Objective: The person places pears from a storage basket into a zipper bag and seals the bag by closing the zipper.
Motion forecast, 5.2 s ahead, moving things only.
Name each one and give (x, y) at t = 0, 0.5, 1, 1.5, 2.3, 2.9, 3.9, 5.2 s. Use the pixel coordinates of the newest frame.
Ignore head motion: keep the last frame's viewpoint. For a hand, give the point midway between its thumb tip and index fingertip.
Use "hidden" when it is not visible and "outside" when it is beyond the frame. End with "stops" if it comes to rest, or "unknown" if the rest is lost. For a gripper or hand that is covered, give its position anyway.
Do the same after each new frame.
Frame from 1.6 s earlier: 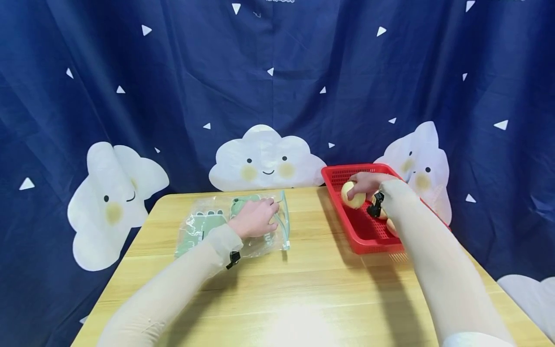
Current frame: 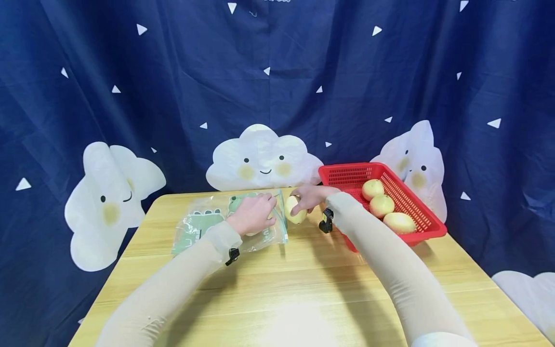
yellow pear: (295, 209) (278, 208) stops
right hand: (289, 208) (277, 206) (285, 211) (278, 220) (283, 218) (292, 210) (319, 183) unknown

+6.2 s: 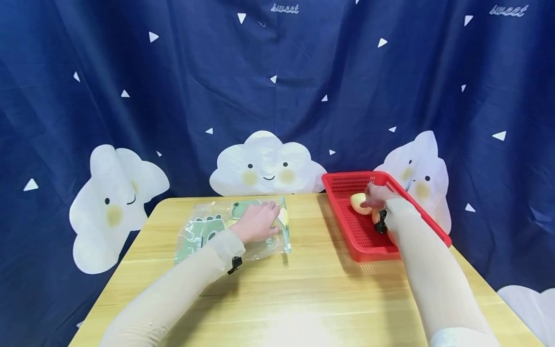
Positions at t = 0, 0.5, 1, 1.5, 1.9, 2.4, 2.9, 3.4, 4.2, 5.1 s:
yellow pear: (364, 204) (359, 206) (356, 205) (351, 196) (340, 189) (319, 196) (306, 212) (294, 217) hidden hidden

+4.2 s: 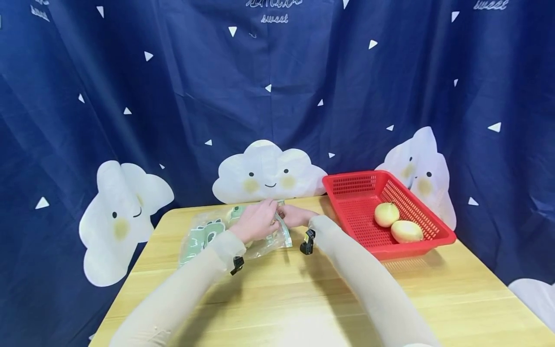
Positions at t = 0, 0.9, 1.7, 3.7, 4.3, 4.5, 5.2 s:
right hand: (272, 225) (284, 225) (298, 212) (369, 209) (376, 213) (376, 213) (373, 207)

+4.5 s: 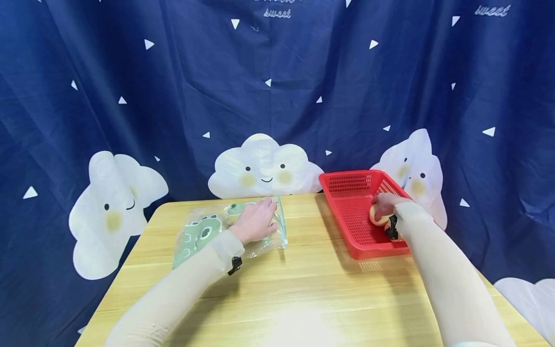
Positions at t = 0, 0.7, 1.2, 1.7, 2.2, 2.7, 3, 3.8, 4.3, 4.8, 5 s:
yellow pear: (379, 214) (377, 207) (367, 199) (346, 189) (323, 191) (304, 199) (296, 206) (278, 214) hidden hidden hidden
right hand: (372, 212) (369, 206) (358, 197) (339, 187) (315, 189) (295, 199) (288, 205) (269, 218) (266, 222) (285, 213) (293, 206)

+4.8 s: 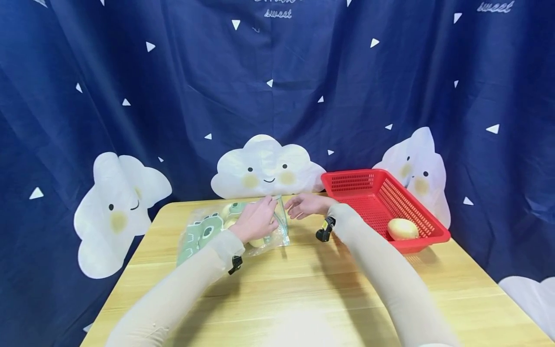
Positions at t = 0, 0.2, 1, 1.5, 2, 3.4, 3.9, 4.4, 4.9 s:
oval yellow pear: (402, 229) (402, 229) (402, 229) (402, 229) (402, 229) hidden hidden (393, 228) (386, 216)
right hand: (287, 212) (295, 206) (327, 193) (350, 196) (370, 203) unknown

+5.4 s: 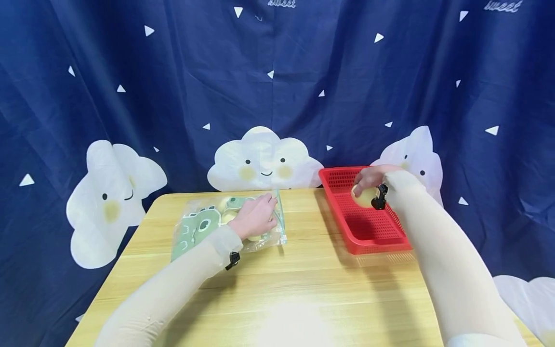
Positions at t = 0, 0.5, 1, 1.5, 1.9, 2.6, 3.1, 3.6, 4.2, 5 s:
oval yellow pear: (366, 196) (342, 185) (318, 186) (301, 201) (288, 209) (278, 214) hidden hidden hidden hidden
left hand: (272, 210) (274, 211) (273, 210) (273, 210) (275, 210) (275, 214) (280, 215) (280, 218) (280, 216) (277, 221)
right hand: (354, 192) (331, 182) (305, 184) (291, 197) (279, 203) (281, 215) (283, 212) (278, 217) (280, 217) (287, 243)

